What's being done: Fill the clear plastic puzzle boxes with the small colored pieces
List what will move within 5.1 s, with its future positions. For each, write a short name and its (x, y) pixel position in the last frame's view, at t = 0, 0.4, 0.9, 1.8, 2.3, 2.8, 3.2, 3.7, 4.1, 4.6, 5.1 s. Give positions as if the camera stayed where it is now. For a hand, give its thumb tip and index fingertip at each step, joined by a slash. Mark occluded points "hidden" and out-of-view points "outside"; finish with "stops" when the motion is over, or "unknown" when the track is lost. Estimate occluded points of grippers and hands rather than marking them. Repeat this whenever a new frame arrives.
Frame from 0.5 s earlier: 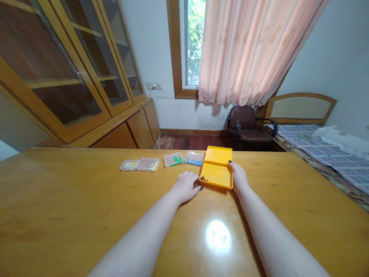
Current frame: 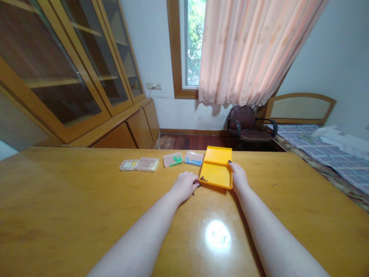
left hand: (199, 185)/(197, 185) (199, 184)/(198, 183) (196, 182)/(196, 183) (198, 186)/(196, 181) (197, 186)/(195, 184) (196, 181)/(195, 182) (193, 175)/(192, 177) (202, 181)/(200, 181) (201, 181)/(200, 180) (195, 181)/(189, 179) (194, 184)/(190, 183)

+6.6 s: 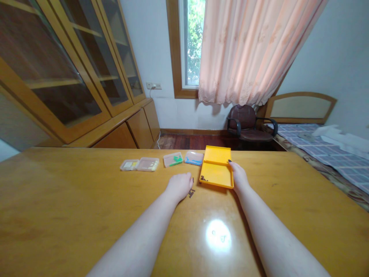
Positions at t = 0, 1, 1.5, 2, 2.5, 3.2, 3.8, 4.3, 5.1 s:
pinch of small brown pieces: hidden (188, 166) (205, 182) (202, 180) (201, 179) hidden hidden hidden hidden
left hand: (191, 179)/(189, 181) (187, 169)/(188, 171) (202, 184)/(203, 183) (201, 182)/(202, 182) (196, 177)/(197, 174) (199, 189)/(195, 172) (201, 188)/(205, 185) (194, 181)/(195, 181) (194, 176)/(196, 172)

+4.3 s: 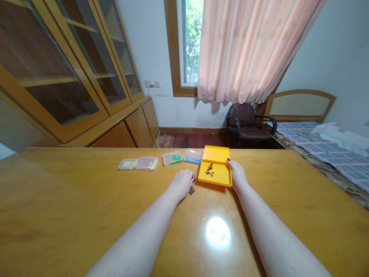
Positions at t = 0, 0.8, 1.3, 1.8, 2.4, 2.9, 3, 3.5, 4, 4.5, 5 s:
yellow hinged plastic box: (216, 165) (217, 164) (217, 164) (217, 164) (216, 165) (216, 165) (216, 165) (216, 165) (216, 165) (213, 167) (207, 173)
left hand: (193, 179)/(194, 180) (193, 175)/(196, 170) (188, 181)/(181, 175) (197, 183)/(201, 177) (193, 178)/(197, 178) (193, 179)/(198, 178) (193, 179)/(198, 178) (193, 178)/(197, 178) (194, 178)/(199, 177) (188, 172)/(194, 170) (199, 177)/(199, 161)
right hand: (226, 162)/(225, 162) (228, 161)/(225, 161) (228, 161)/(227, 160) (228, 161)/(226, 161) (227, 161)/(226, 161) (226, 161)/(225, 162) (226, 161)/(224, 162) (226, 161)/(224, 162) (227, 162)/(225, 162) (224, 162)/(223, 164) (216, 165)/(215, 166)

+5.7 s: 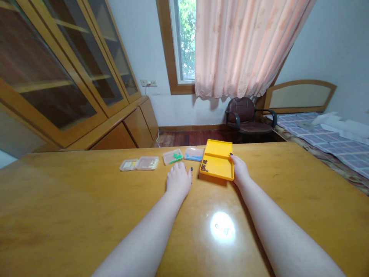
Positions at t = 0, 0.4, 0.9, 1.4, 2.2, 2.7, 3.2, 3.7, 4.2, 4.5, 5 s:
left hand: (190, 171)/(186, 169) (192, 176)/(187, 177) (189, 173)/(187, 176) (194, 170)/(196, 168) (195, 169)/(198, 166) (199, 179)/(201, 177) (194, 168)/(196, 167) (197, 181)/(187, 169) (178, 160)/(185, 159) (191, 174)/(183, 173) (189, 173)/(187, 175)

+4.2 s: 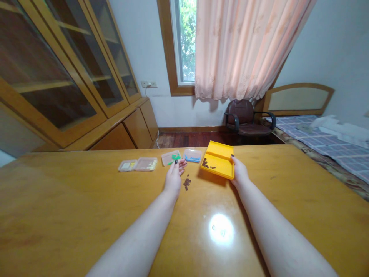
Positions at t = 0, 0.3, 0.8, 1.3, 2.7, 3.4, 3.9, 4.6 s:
yellow hinged plastic box: (219, 159) (219, 160) (216, 161) (210, 165) (221, 158) (220, 159) (216, 161) (216, 161)
left hand: (176, 162)/(183, 161) (189, 175)/(181, 175) (187, 175)/(185, 177) (192, 169)/(190, 173) (183, 169)/(187, 163) (187, 170)/(192, 167) (188, 169)/(189, 169) (189, 172)/(190, 171)
right hand: (230, 157)/(227, 156) (229, 157)/(227, 156) (227, 158)/(225, 157) (221, 160)/(219, 161) (231, 157)/(228, 154) (229, 157)/(226, 155) stops

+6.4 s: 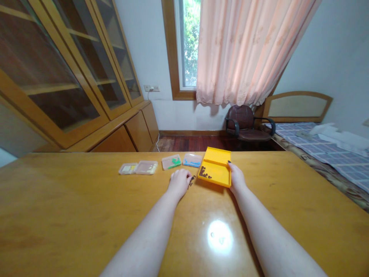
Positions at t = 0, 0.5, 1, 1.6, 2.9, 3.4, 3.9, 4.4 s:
left hand: (191, 177)/(190, 178) (190, 177)/(189, 176) (188, 175)/(186, 177) (194, 175)/(197, 174) (194, 173)/(196, 169) (186, 175)/(181, 176) (185, 175)/(183, 178) (195, 174)/(194, 176)

